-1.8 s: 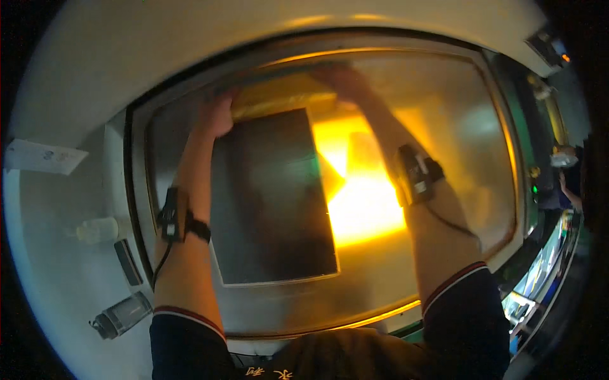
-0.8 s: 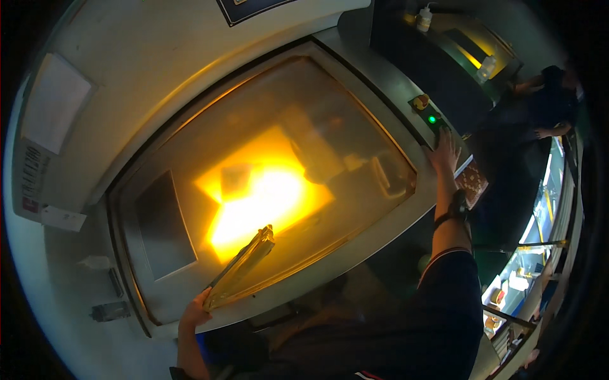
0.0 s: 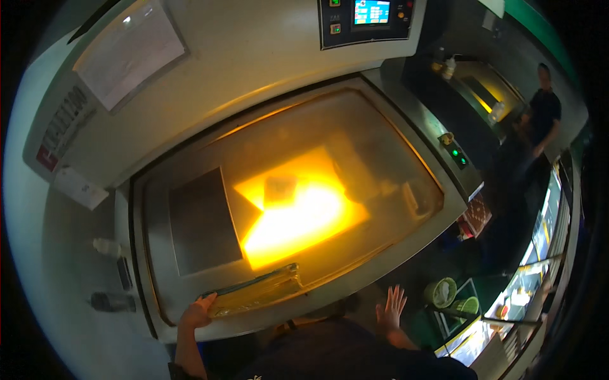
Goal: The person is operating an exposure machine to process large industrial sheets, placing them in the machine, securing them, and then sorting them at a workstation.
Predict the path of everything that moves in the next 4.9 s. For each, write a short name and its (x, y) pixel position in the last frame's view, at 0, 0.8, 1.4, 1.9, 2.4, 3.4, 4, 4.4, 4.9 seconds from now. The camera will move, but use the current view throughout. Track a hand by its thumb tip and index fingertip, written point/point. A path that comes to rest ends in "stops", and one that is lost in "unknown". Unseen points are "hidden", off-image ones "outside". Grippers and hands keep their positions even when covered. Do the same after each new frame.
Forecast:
yellow and green squeegee: (253, 292) (273, 231) (273, 286) (276, 284) (281, 281) hidden hidden hidden hidden
pale patterned sheet: hidden hidden hidden hidden hidden hidden (356, 219) (348, 189) (354, 189)
framed translucent lid with black handle: hidden hidden hidden hidden (250, 134) (321, 220) (325, 193) (313, 174) (242, 210)
left hand: (208, 319)/(213, 295) (227, 256)/(234, 239) (254, 321)/(244, 296) (258, 311)/(258, 294) (266, 300)/(258, 283) (244, 336)/(269, 334) (168, 356)/(194, 296) (127, 319)/(160, 247) (124, 316)/(175, 240)
right hand: (376, 305)/(391, 288) (350, 333)/(359, 320) (374, 286)/(375, 279) (370, 311)/(371, 305) (378, 332)/(379, 336) (360, 299)/(357, 300) (379, 211)/(401, 190) (393, 199)/(409, 181) (411, 205)/(408, 195)

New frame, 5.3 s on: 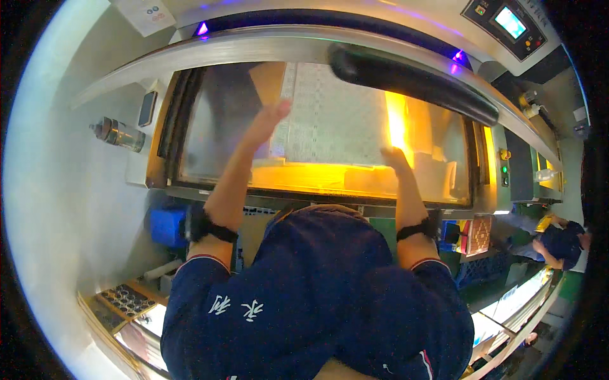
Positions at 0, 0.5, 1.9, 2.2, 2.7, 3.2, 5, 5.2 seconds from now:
pale patterned sheet: (340, 116) (313, 137) outside outside outside outside stops
left hand: (291, 114)/(290, 104) (284, 163)/(271, 145) (338, 283)/(342, 276) (308, 281)/(314, 273) (294, 261)/(298, 255) (310, 254)/(310, 248) (265, 219)/(267, 213) (254, 212)/(260, 205)
right hand: (380, 149)/(383, 150) (367, 167)/(371, 172) (345, 379)/(348, 378) (368, 365)/(367, 363) (375, 365)/(372, 361) (288, 298)/(284, 297) unknown

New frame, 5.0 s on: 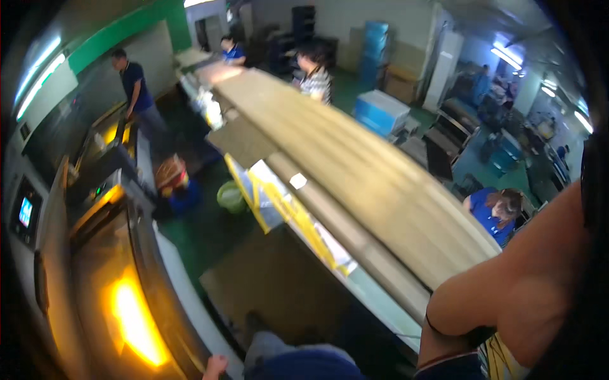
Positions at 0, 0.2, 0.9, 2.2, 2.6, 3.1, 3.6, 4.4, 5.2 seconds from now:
left hand: (231, 353)/(230, 354) (230, 364)/(226, 363) (231, 375)/(229, 376) (217, 373)/(207, 366) (218, 373)/(210, 367) (218, 373)/(211, 367) (216, 371)/(209, 366) stops

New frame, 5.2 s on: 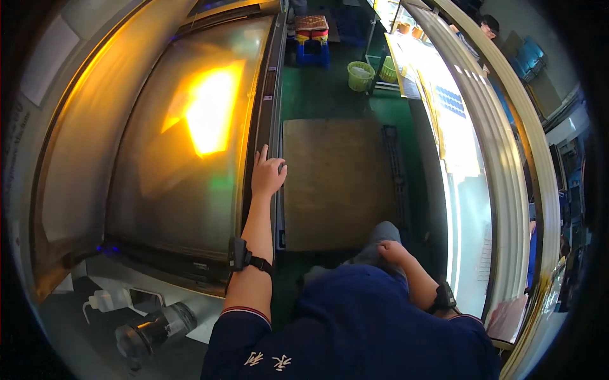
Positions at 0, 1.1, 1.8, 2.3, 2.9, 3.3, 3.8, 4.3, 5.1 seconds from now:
framed translucent lid with black handle: (86, 138) (86, 138) (86, 138) (143, 44) (205, 104) (204, 119) (201, 112) (188, 124) (198, 103)
left hand: (285, 166)/(282, 162) (279, 175)/(276, 167) (281, 163)/(277, 160) outside (292, 86)/(281, 96) (302, 110)/(295, 121) (291, 101)/(280, 110) (226, 140)/(211, 150) (214, 140)/(197, 151)
right hand: (381, 247)/(379, 248) (392, 250)/(388, 253) (390, 209)/(386, 219) (365, 149)/(366, 153) (305, 13)/(306, 17) (253, 13)/(253, 10) (255, 12)/(256, 10) (252, 28)/(249, 23) (257, 39)/(254, 38)

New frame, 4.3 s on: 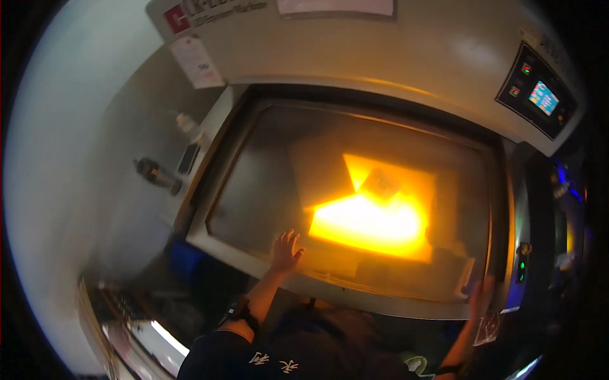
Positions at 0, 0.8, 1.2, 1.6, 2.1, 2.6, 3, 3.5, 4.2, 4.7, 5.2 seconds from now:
dark panel with copper edges: hidden hidden hidden hidden hidden hidden (329, 126) (329, 126) (304, 156) (288, 177) (299, 164)
framed translucent lid with black handle: hidden hidden hidden hidden (462, 120) (462, 120) (397, 182) (343, 203) (299, 198) (325, 134) (418, 121)
framed translucent lid with black handle: (357, 199) (381, 211) (381, 203) (385, 184) (385, 184) hidden hidden hidden hidden hidden hidden
left hand: (298, 251)/(292, 236) (318, 234)/(313, 215) (305, 243)/(305, 230) (303, 285)/(299, 279) (315, 279)/(314, 277) (305, 254)/(307, 254) (276, 252)/(281, 253) (261, 271)/(266, 272) (278, 201)/(267, 181) (263, 199)/(242, 179) (258, 186)/(241, 174)
right hand: (475, 278)/(486, 272) (422, 300)/(430, 295) (453, 237)/(459, 228) (531, 149)/(540, 132) (527, 116)/(532, 109) (487, 135)/(494, 121) (340, 244)/(342, 234) (308, 305)/(320, 308) (304, 286)/(332, 283) (296, 203)/(349, 214) (295, 138)/(359, 145)

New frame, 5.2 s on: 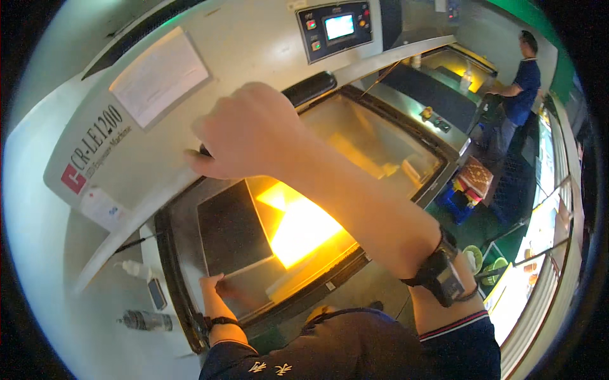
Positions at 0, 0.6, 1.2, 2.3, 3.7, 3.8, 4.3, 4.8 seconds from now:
dark panel with copper edges: (231, 231) (242, 231) outside outside stops
framed translucent lid with black handle: (262, 119) (261, 139) stops
left hand: (221, 276)/(202, 280) (247, 276)/(244, 276) (337, 352)/(348, 349) (368, 336)/(369, 332) (375, 323)/(377, 318) (372, 322)/(372, 317) (335, 346)/(336, 341) (319, 356)/(322, 350)
right hand: (196, 154)/(225, 138) (332, 253)/(343, 236) outside outside outside/(388, 378) outside outside outside

